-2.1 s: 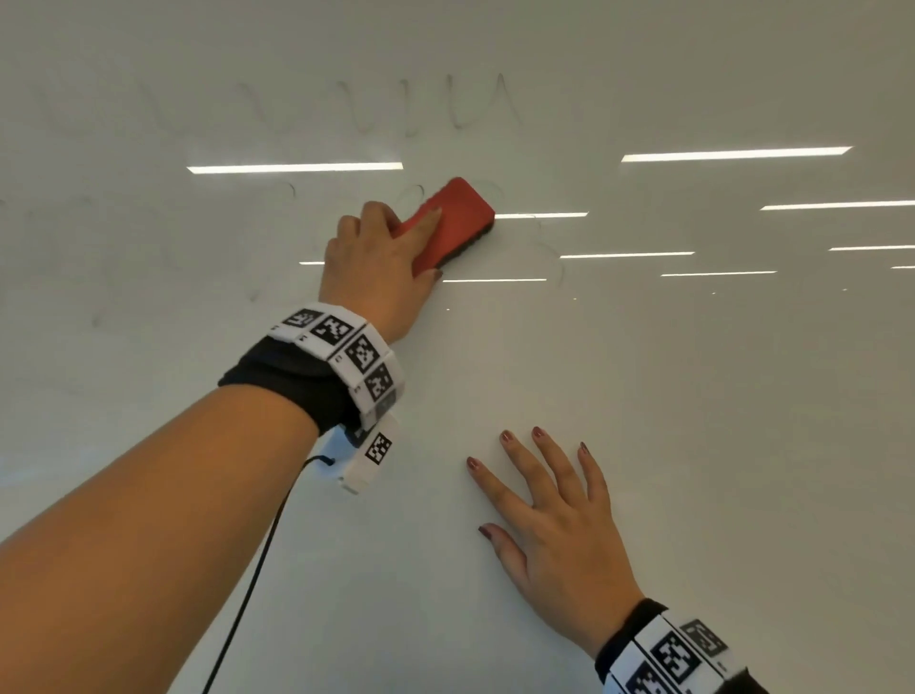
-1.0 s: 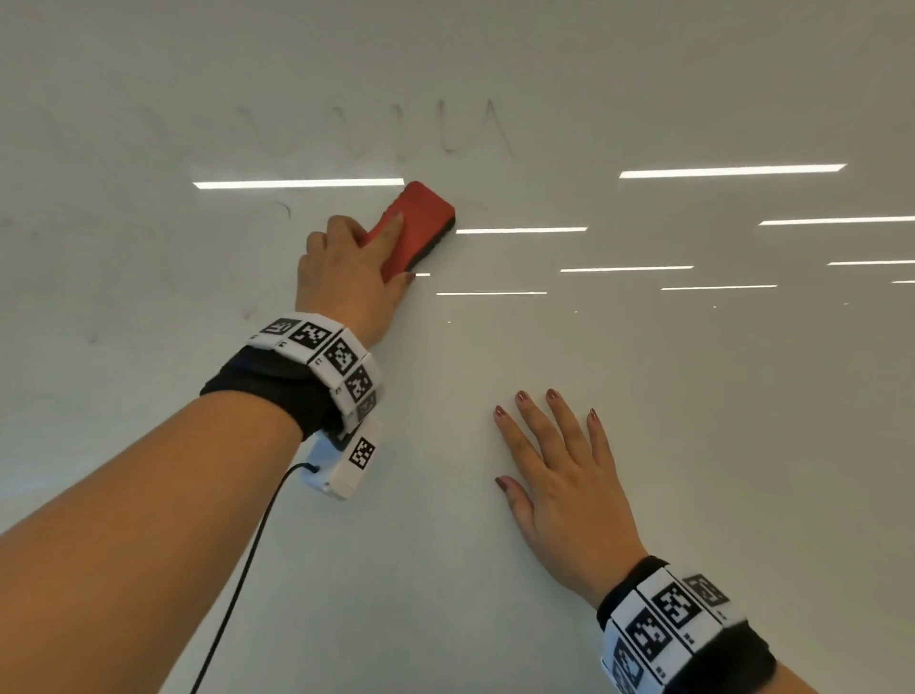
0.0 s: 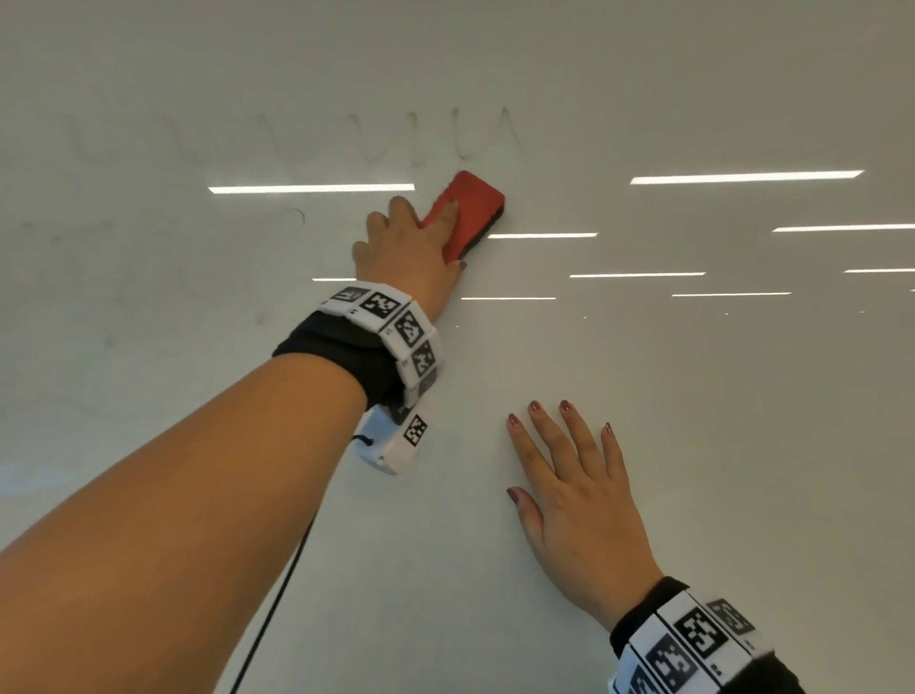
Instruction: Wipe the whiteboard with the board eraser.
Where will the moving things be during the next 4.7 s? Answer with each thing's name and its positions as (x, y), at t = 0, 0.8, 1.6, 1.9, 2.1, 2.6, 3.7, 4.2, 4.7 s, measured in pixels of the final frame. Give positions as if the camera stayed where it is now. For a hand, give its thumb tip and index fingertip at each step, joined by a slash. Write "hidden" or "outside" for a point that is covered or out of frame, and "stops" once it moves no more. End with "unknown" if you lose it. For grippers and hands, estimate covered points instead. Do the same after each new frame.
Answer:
red board eraser: (460, 217) (385, 242) (300, 229) (308, 279) (331, 324) (269, 215) (263, 320) (186, 255) (184, 294)
left hand: (461, 258)/(447, 199) (374, 285)/(371, 223) (292, 271)/(285, 209) (295, 321)/(294, 259) (308, 368)/(320, 307) (261, 256)/(256, 195) (245, 363)/(251, 301) (182, 298)/(172, 233) (174, 336)/(168, 274)
right hand: (520, 488)/(519, 425) (445, 481)/(451, 418) (419, 472)/(448, 414) (417, 471)/(446, 413) (416, 470)/(446, 414) (372, 476)/(383, 417) (374, 479)/(386, 417) (310, 440)/(337, 385) (311, 441)/(339, 386)

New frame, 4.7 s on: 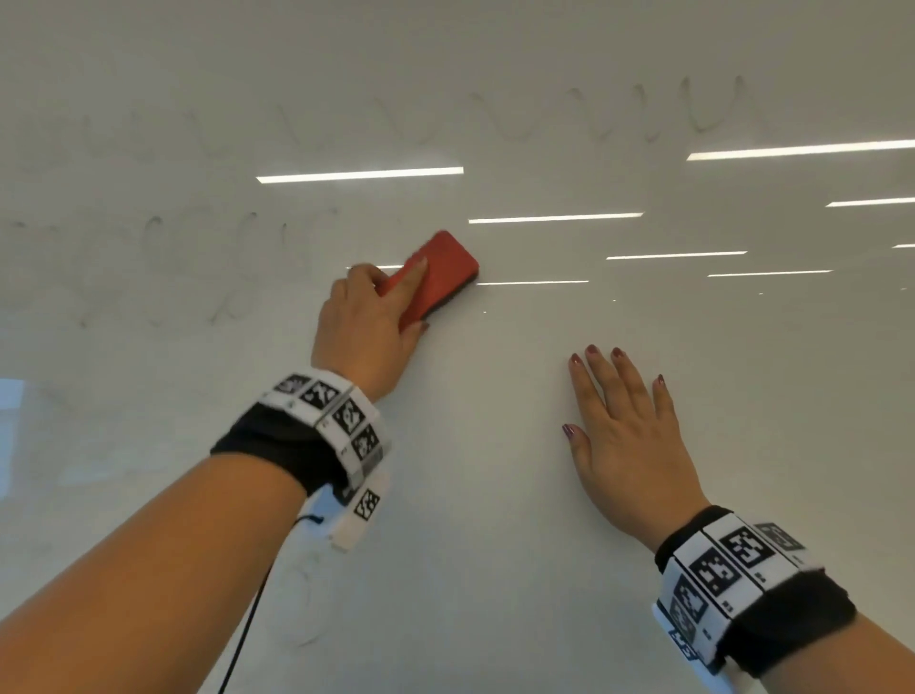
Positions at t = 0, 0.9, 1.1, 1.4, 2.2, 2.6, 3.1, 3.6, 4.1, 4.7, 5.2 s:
red board eraser: (430, 278) (428, 289) (414, 244) (503, 303) (551, 285) (638, 184) (641, 196) (685, 136) (769, 101) (759, 119) (640, 127)
left hand: (421, 321)/(414, 258) (416, 329)/(416, 264) (419, 287)/(397, 223) (481, 336)/(502, 274) (534, 334)/(467, 249) (548, 321)/(481, 236) (557, 319)/(484, 243) (557, 320)/(486, 248) (555, 315)/(486, 243) (555, 317)/(486, 247) (504, 303)/(453, 235)
right hand: (576, 423)/(583, 368) (577, 424)/(584, 367) (578, 427)/(583, 368) (575, 432)/(583, 370) (595, 325)/(573, 280) (660, 227)/(656, 172) (675, 236)/(659, 182) (699, 182)/(706, 126) (759, 144)/(780, 94) (754, 171)/(776, 119) (638, 175)/(652, 119)

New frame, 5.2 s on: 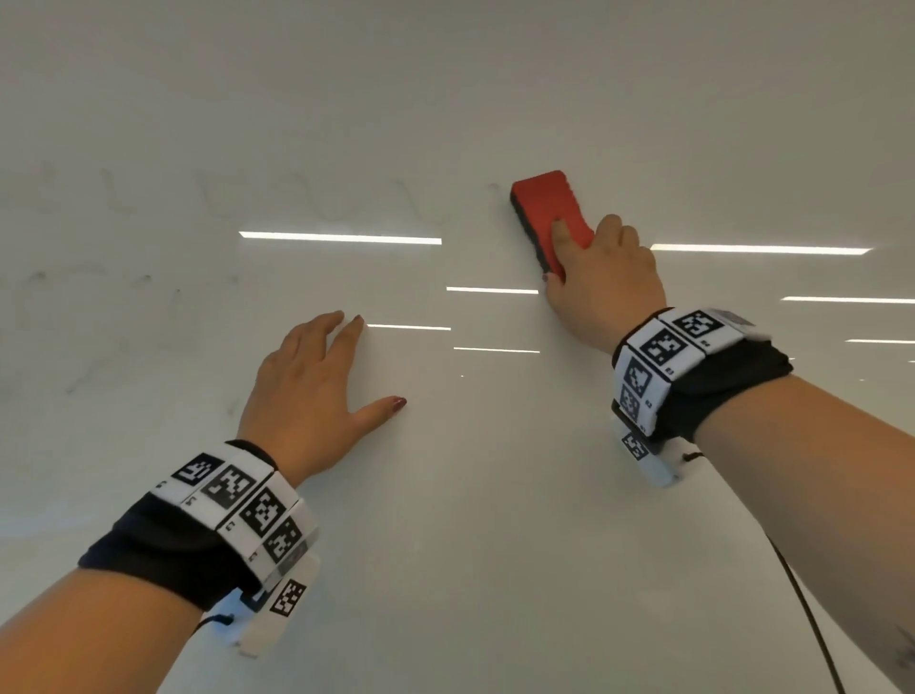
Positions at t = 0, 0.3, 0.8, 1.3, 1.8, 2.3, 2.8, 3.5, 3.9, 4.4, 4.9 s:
red board eraser: (552, 225) (533, 241) (477, 218) (505, 210) (384, 243) (432, 202) (357, 230) (369, 263) (387, 279) (325, 337) (278, 413)
left hand: (398, 394)/(355, 316) (384, 400)/(350, 313) (375, 404)/(348, 312) (370, 406)/(346, 310) (366, 410)/(346, 312) (359, 411)/(338, 310) (360, 412)/(339, 316) (347, 410)/(326, 318) (305, 418)/(299, 332) (316, 403)/(307, 316) (255, 444)/(286, 377)
right hand: (550, 269)/(564, 218) (551, 283)/(552, 229) (476, 259)/(491, 213) (508, 246)/(521, 201) (398, 283)/(399, 228) (426, 240)/(443, 195) (374, 268)/(372, 216) (380, 306)/(384, 248) (374, 323)/(400, 265) (350, 396)/(345, 334) (347, 448)/(359, 396)

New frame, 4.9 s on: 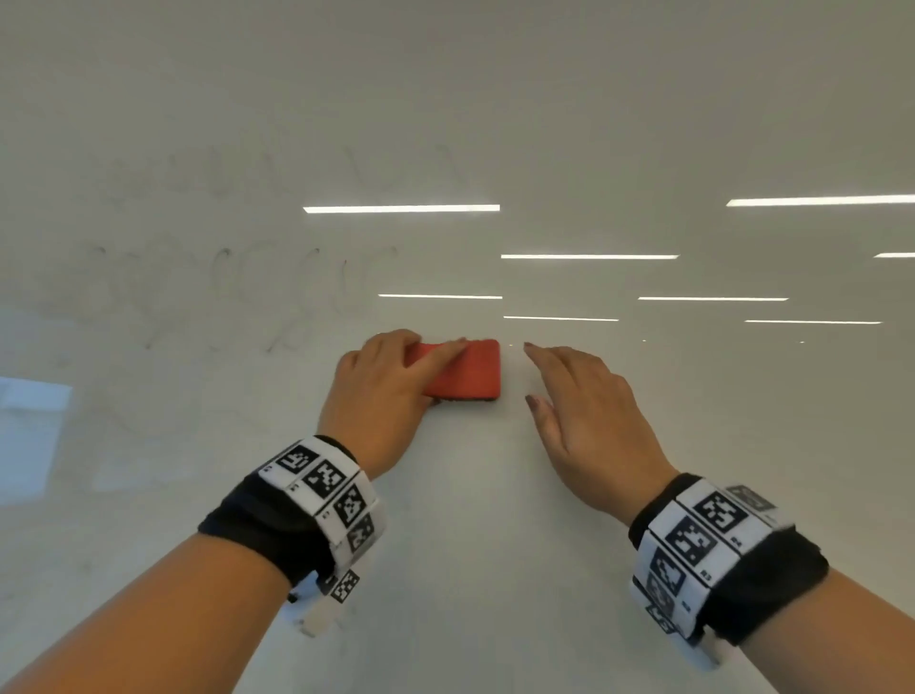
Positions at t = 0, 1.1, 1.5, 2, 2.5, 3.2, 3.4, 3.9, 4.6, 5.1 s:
red board eraser: (450, 369) (403, 473) (373, 326) (391, 531) (357, 425) (364, 590) (355, 522) (337, 646) outside (288, 572)
left hand: (431, 396)/(457, 337) (376, 517)/(401, 445) (361, 357)/(364, 293) (360, 579)/(388, 503) (341, 473)/(346, 403) (336, 645)/(361, 561) (333, 567)/(349, 491) outside/(334, 613) outside (270, 629)/(280, 546)
right hand: (534, 398)/(526, 353) (503, 416)/(493, 355) (480, 438)/(479, 375) (485, 467)/(471, 398) (495, 497)/(474, 419) (500, 576)/(467, 487) (502, 577)/(468, 488) (474, 646)/(444, 548) (469, 666)/(440, 567) (468, 673)/(441, 566)

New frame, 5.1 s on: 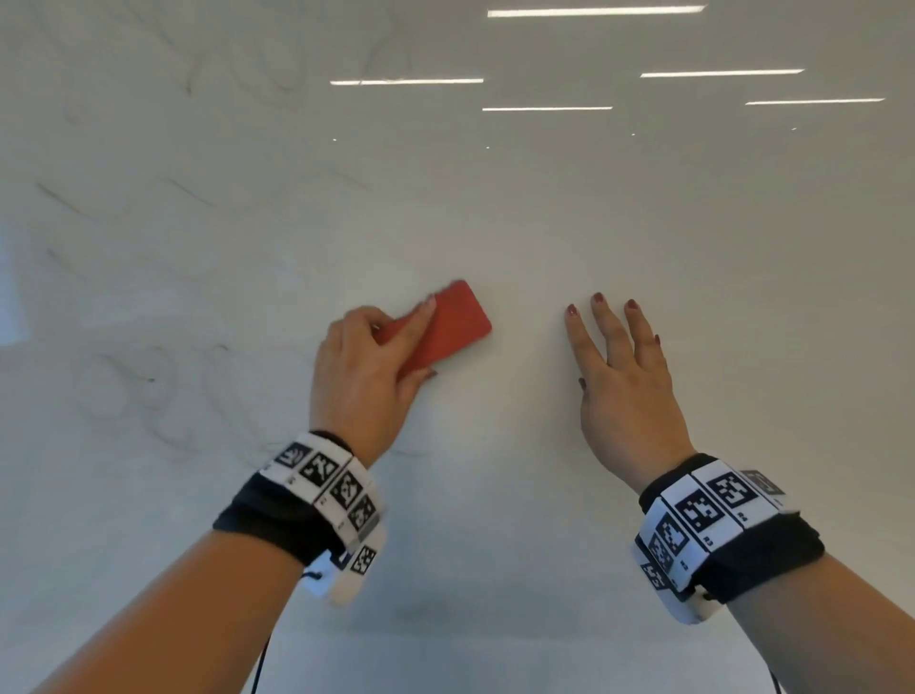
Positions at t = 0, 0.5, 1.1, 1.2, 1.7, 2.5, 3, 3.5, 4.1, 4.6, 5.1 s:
red board eraser: (436, 328) (479, 462) (398, 358) (402, 381) (341, 345) (314, 332) (343, 466) (253, 337) (318, 464) (205, 347) (244, 474)
left hand: (429, 373)/(425, 305) (458, 500)/(479, 438) (390, 402)/(386, 335) (392, 423)/(393, 356) (340, 390)/(327, 323) (316, 378)/(300, 312) (326, 508)/(339, 448) (254, 380)/(233, 316) (302, 504)/(314, 446) (208, 387)/(184, 325) (225, 517)/(236, 457)
right hand: (602, 389)/(579, 311) (593, 390)/(578, 315) (553, 399)/(542, 323) (531, 408)/(514, 334) (509, 406)/(509, 337) (513, 408)/(507, 339) (444, 413)/(438, 343) (451, 412)/(439, 341) (448, 418)/(438, 345) (385, 403)/(379, 333) (324, 409)/(318, 342)

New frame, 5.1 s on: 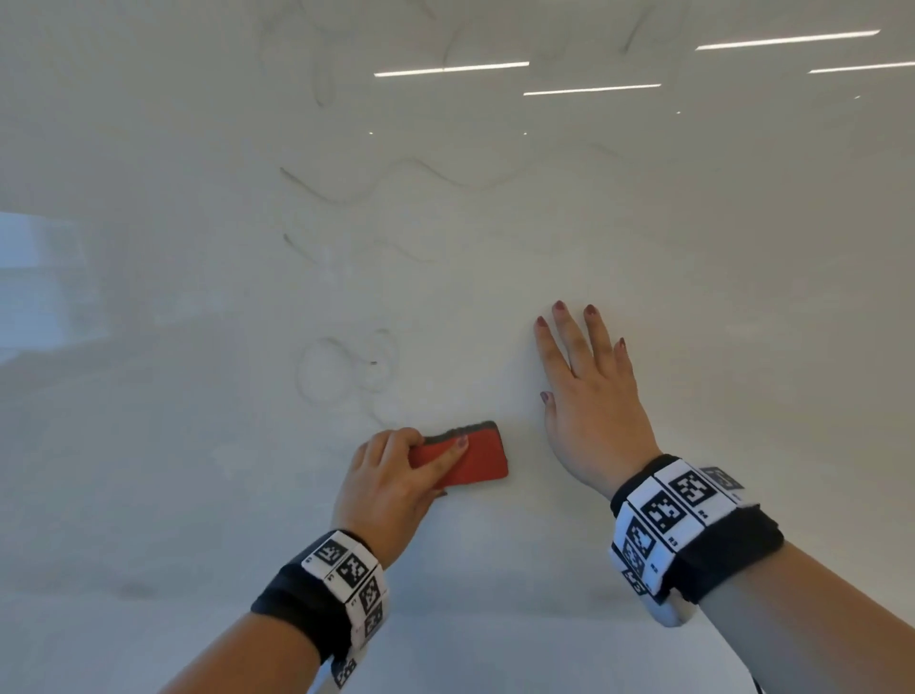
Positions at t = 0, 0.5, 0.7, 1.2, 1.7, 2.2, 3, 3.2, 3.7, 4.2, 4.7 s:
red board eraser: (457, 456) (396, 308) (401, 334) (389, 393) (387, 441) (281, 318) (362, 446) (352, 368) (365, 323) (409, 357) (296, 156)
left hand: (437, 499)/(457, 439) (399, 352)/(381, 287) (400, 376)/(387, 311) (380, 433)/(382, 370) (373, 482)/(380, 417) (286, 357)/(262, 293) (345, 481)/(360, 424) (343, 406)/(343, 344) (358, 361)/(353, 302) (397, 386)/(402, 341) (302, 203)/(273, 132)
right hand: (551, 390)/(546, 322) (564, 397)/(549, 326) (565, 398)/(549, 326) (545, 397)/(548, 324) (517, 401)/(514, 331) (508, 413)/(492, 343) (510, 418)/(496, 349) (511, 419)/(495, 349) (516, 424)/(496, 350) (529, 411)/(502, 355) (533, 409)/(504, 359)

